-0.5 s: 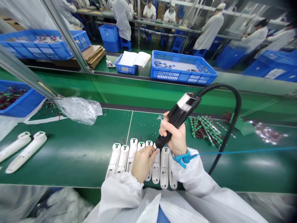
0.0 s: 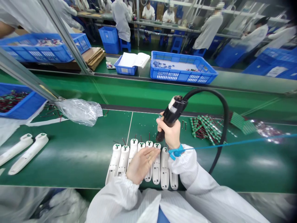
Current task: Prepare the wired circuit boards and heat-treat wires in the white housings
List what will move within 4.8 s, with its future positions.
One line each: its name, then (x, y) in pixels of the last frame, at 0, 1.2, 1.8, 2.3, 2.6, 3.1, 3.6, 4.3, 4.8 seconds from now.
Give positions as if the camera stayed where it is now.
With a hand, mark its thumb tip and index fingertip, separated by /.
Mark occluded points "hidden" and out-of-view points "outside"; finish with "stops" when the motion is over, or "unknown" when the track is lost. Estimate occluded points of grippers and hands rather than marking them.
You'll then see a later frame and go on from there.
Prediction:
black electric screwdriver: (171, 116) (176, 118) (180, 117) (184, 116) (181, 116) (178, 116) (173, 119) (162, 114) (167, 112)
left hand: (149, 147)/(153, 147) (151, 149)/(153, 145) (152, 153)/(156, 147) (151, 149)/(155, 151) (152, 149)/(155, 151) (152, 148)/(154, 155) (151, 145)/(152, 154) (151, 154)/(154, 151) (153, 155)/(155, 149)
right hand: (157, 120)/(160, 115) (158, 124)/(161, 117) (161, 123)/(165, 117) (166, 121)/(169, 114) (162, 122)/(166, 115) (161, 122)/(164, 115) (155, 124)/(159, 117) (149, 118)/(153, 115) (152, 118)/(155, 112)

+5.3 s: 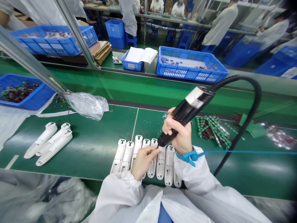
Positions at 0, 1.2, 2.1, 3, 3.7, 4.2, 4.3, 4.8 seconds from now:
black electric screwdriver: (186, 113) (166, 111) (164, 111) (187, 111) (174, 115) (160, 112) (158, 112) (155, 111)
left hand: (161, 150)/(161, 154) (151, 153)/(156, 148) (151, 150)/(156, 147) (157, 149)/(159, 152) (154, 151)/(153, 157) (142, 143)/(147, 144) (143, 147)/(147, 146) (145, 149)/(149, 148)
right hand: (167, 119)/(169, 113) (153, 115)/(157, 112) (151, 115)/(155, 111) (165, 118)/(168, 110) (152, 125)/(155, 116) (144, 119)/(148, 113) (144, 117)/(148, 112) (143, 116)/(146, 112)

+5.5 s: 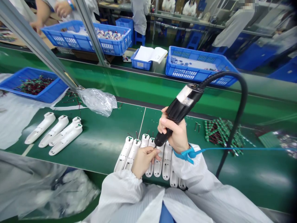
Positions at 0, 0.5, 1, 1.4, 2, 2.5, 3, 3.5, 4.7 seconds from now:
black electric screwdriver: (179, 111) (173, 113) (188, 102) (181, 102) (177, 105) (162, 109) (164, 108) (179, 107) (177, 105)
left hand: (160, 150)/(160, 157) (158, 149)/(154, 159) (149, 139)/(156, 151) (148, 139)/(149, 157) (146, 138)/(160, 144) (148, 148)/(155, 147) (152, 149)/(155, 148) (151, 145)/(154, 144) (154, 148)/(153, 149)
right hand: (160, 119)/(162, 112) (156, 121)/(158, 114) (169, 110)/(171, 102) (163, 108)/(165, 101) (156, 113)/(160, 106) (149, 114)/(152, 110) (151, 113)/(153, 108) (159, 115)/(162, 108) (161, 113)/(163, 107)

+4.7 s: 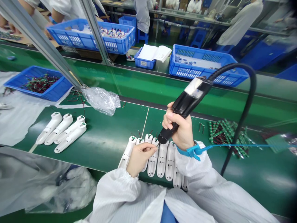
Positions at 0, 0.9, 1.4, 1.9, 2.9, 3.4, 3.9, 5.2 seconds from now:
black electric screwdriver: (184, 107) (161, 106) (159, 106) (171, 104) (181, 108) (175, 109) (174, 109) (160, 105)
left hand: (158, 148)/(156, 150) (143, 149)/(148, 145) (146, 149)/(149, 146) (152, 147)/(154, 151) (151, 146)/(158, 155) (145, 141)/(150, 153) (147, 140)/(148, 152) (143, 146)/(150, 144)
right hand: (167, 114)/(170, 107) (148, 111)/(152, 108) (146, 112)/(150, 108) (153, 111)/(156, 105) (167, 114)/(169, 106) (155, 118)/(158, 110) (155, 118)/(158, 110) (146, 111)/(150, 107)

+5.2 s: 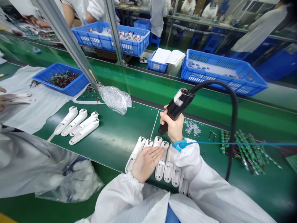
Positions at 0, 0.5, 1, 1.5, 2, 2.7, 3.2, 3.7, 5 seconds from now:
black electric screwdriver: (176, 108) (172, 109) (188, 112) (183, 111) (167, 112) (164, 113) (163, 113) (174, 117) (231, 123)
white plastic housing: (147, 145) (147, 145) (147, 145) (147, 145) (147, 145) (147, 145) (147, 145) (160, 152) (163, 164)
white plastic housing: (157, 142) (157, 142) (157, 142) (157, 142) (157, 142) (157, 142) (157, 142) (166, 161) (176, 164)
white plastic housing: (161, 162) (161, 162) (161, 162) (161, 162) (161, 162) (161, 162) (161, 162) (172, 167) (182, 168)
white plastic housing: (169, 164) (169, 164) (169, 164) (169, 164) (169, 164) (169, 164) (169, 164) (180, 173) (192, 173)
white plastic housing: (177, 170) (177, 170) (177, 170) (177, 170) (177, 170) (177, 170) (177, 170) (189, 183) (205, 186)
white plastic housing: (183, 185) (183, 185) (183, 185) (183, 185) (183, 185) (183, 185) (183, 185) (194, 192) (222, 167)
left hand: (152, 147)/(158, 146) (157, 151)/(158, 146) (154, 147)/(157, 143) (149, 146)/(157, 144) (143, 152)/(149, 148) (146, 151)/(148, 146) (146, 150)/(149, 146) (159, 156)/(162, 152) (164, 147)/(169, 155)
right hand: (161, 113)/(165, 109) (159, 113)/(162, 109) (168, 119)/(171, 111) (163, 117)/(166, 111) (153, 117)/(156, 112) (151, 117)/(153, 112) (149, 119)/(153, 115) (162, 123)/(163, 117) (203, 127)/(207, 119)

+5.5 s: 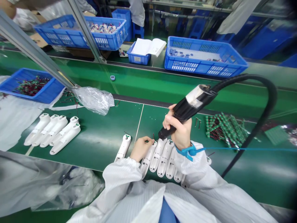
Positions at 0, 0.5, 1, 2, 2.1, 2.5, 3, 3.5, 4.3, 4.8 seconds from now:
black electric screwdriver: (187, 109) (176, 113) (168, 117) (166, 118) (166, 118) (172, 117) (172, 117) (191, 116) (238, 193) outside
white plastic housing: (148, 159) (147, 164) (147, 165) (147, 165) (147, 165) (147, 164) (147, 165) (148, 161) (168, 156) (237, 165)
white plastic housing: (157, 155) (157, 155) (157, 155) (157, 155) (157, 155) (157, 155) (157, 155) (157, 155) (175, 155) (247, 165)
white plastic housing: (165, 159) (165, 159) (165, 159) (165, 159) (165, 159) (165, 159) (165, 159) (165, 159) (183, 158) (256, 166)
white plastic housing: (172, 162) (172, 162) (172, 162) (172, 162) (172, 162) (172, 162) (172, 162) (172, 162) (193, 160) (270, 169)
white plastic housing: (179, 172) (179, 172) (179, 172) (179, 172) (179, 172) (179, 172) (179, 172) (179, 172) (208, 165) (288, 174)
white plastic housing: (185, 183) (185, 183) (185, 183) (185, 183) (185, 183) hidden hidden hidden (218, 172) outside
white plastic housing: (208, 160) (208, 160) (208, 160) (208, 160) (208, 160) (208, 160) (208, 160) (216, 167) (226, 176) outside
left hand: (155, 140)/(153, 144) (154, 147)/(153, 149) (157, 150)/(153, 150) (156, 150)/(153, 149) (156, 150)/(153, 149) (155, 149)/(153, 148) (156, 148)/(153, 148) (155, 145)/(152, 145) (169, 151)/(163, 154) (230, 172)/(226, 167)
right hand: (166, 116)/(170, 109) (158, 120)/(162, 113) (152, 123)/(156, 117) (151, 124)/(153, 117) (151, 125)/(153, 117) (156, 124)/(159, 116) (156, 125)/(160, 118) (170, 124)/(174, 114) (230, 177)/(229, 176) outside

